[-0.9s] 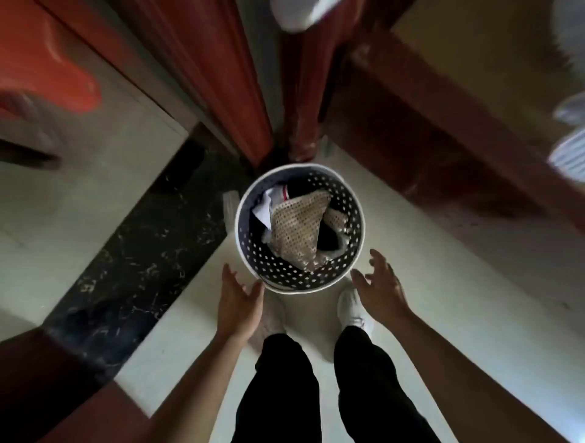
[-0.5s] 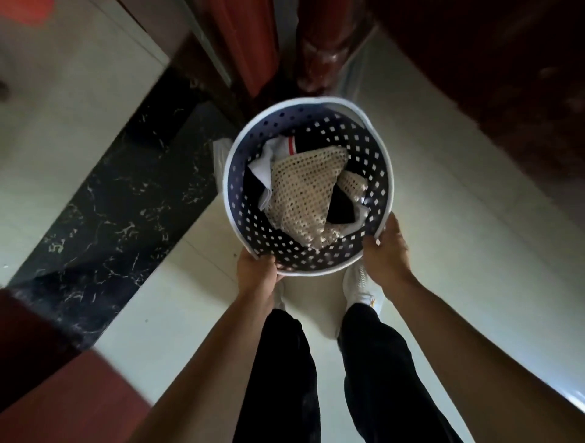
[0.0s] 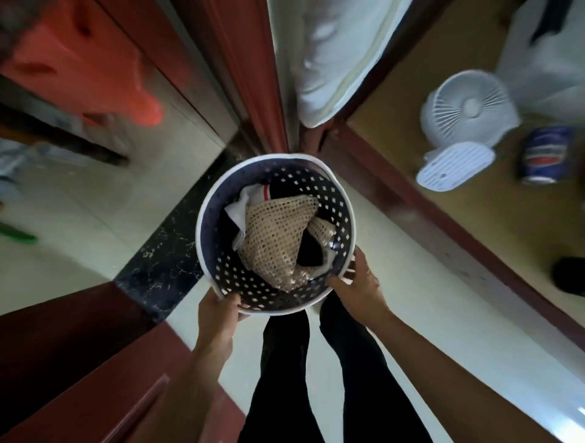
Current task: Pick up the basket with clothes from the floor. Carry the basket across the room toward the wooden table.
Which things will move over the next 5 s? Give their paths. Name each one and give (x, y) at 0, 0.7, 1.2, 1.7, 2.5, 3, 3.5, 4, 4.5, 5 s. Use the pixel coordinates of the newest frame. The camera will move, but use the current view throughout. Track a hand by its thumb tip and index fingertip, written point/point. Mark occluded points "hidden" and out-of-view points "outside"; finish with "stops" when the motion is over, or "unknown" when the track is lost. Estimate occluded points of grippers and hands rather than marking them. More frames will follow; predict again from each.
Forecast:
round perforated laundry basket with clothes: (276, 234) outside hidden hidden hidden hidden hidden hidden hidden hidden
left hand: (237, 299)/(241, 287) outside unknown
right hand: (327, 277)/(340, 246) outside unknown

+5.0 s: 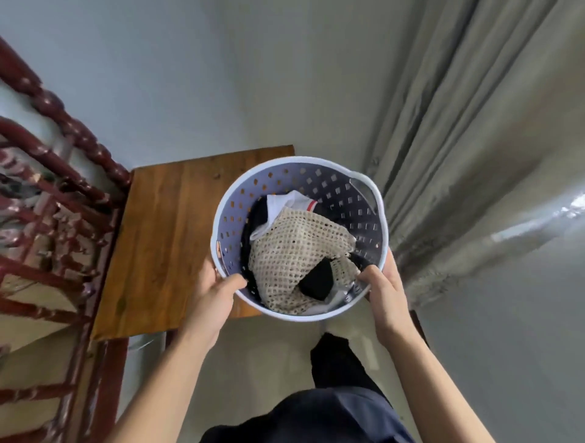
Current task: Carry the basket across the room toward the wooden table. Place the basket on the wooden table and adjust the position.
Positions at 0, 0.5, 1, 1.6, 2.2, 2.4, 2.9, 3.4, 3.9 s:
round perforated laundry basket with clothes: (300, 238) (233, 188) (195, 188) (186, 184) (148, 159) (147, 157) (134, 149) (122, 144) (119, 142)
left hand: (245, 281)/(241, 250) (204, 239)/(191, 216) (160, 217)/(157, 199) (166, 231)/(159, 215) (129, 191)/(114, 182) (146, 190)/(136, 182) (144, 191)/(137, 197) (128, 185)/(124, 185) (128, 181)/(124, 185)
right hand: (362, 278)/(355, 241) (280, 191)/(273, 173) (235, 207)/(242, 191) (224, 197)/(228, 186) (178, 167)/(197, 162) (177, 171)/(198, 149) (169, 170)/(177, 157) (154, 164)/(166, 159) (154, 164)/(163, 156)

